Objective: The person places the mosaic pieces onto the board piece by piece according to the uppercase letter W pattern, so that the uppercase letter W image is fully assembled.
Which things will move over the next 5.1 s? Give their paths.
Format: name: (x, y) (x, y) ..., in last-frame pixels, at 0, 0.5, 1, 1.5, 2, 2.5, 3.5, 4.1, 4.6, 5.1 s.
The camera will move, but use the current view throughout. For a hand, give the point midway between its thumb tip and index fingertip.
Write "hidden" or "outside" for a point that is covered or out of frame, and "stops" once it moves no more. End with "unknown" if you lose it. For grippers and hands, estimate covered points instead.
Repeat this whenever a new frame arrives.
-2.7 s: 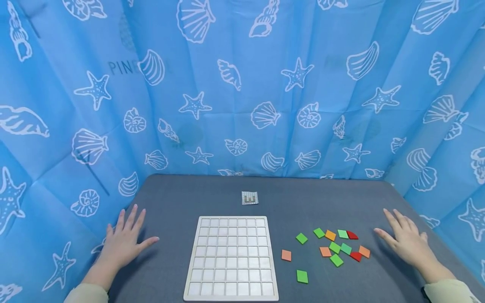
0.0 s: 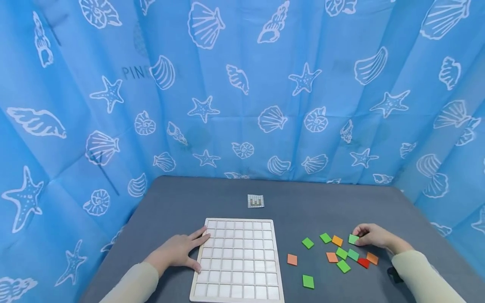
light green square tile: hidden hidden (345, 216) (328, 203) (307, 203) (289, 204) (267, 210) (250, 224) (236, 235) (227, 238)

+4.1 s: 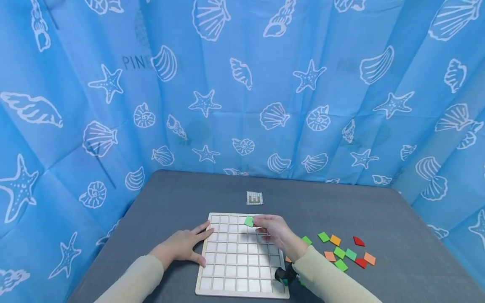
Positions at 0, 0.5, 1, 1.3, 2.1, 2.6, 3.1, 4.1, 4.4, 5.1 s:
light green square tile: (249, 221) (235, 232) (226, 235) (223, 236) stops
right hand: (257, 220) (242, 231) (232, 232) (231, 234) (228, 237) (228, 237) (229, 237) (276, 229) (300, 226) (312, 239)

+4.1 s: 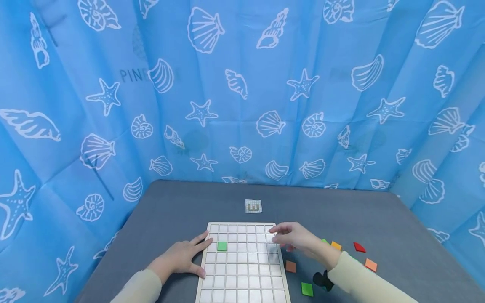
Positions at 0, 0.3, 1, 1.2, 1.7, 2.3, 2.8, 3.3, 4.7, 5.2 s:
orange square tile: (290, 266) (290, 266) (290, 266) (290, 266) (290, 266) (290, 266) (291, 265) (292, 261) (244, 243) (228, 250)
right hand: (275, 236) (299, 233) (312, 245) (304, 253) (296, 263) (295, 267) (295, 268) (299, 264) (251, 242) (235, 248)

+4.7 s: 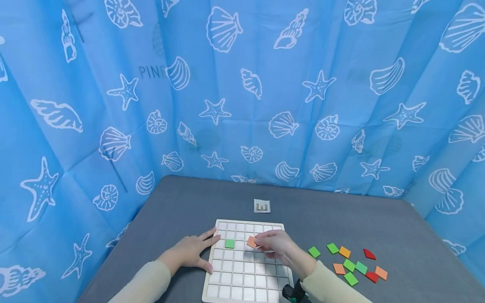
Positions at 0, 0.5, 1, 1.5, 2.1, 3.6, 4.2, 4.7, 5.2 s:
orange square tile: (252, 242) (237, 248) (231, 253) stops
right hand: (259, 241) (243, 247) (236, 249) (235, 250) (235, 251) (282, 245) (307, 245) (319, 252) (318, 253)

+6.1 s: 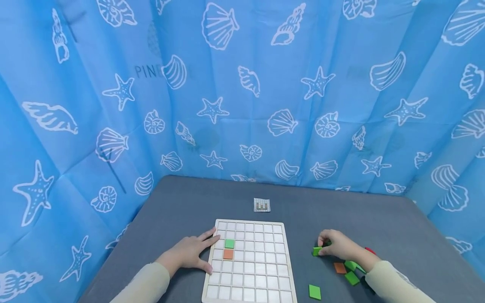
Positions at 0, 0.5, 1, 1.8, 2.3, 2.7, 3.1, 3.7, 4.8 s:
green square tile: (317, 251) (310, 241) (292, 237) (270, 247) (256, 255) (246, 260) (235, 258) (230, 260) (227, 265)
right hand: (324, 252) (316, 241) (299, 235) (276, 247) (262, 254) (253, 259) (241, 257) (234, 257) (235, 257)

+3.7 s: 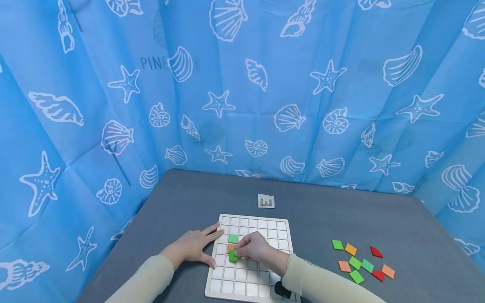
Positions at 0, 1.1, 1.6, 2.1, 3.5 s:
right hand: (237, 253) (239, 253) (257, 245) (277, 238) (333, 219)

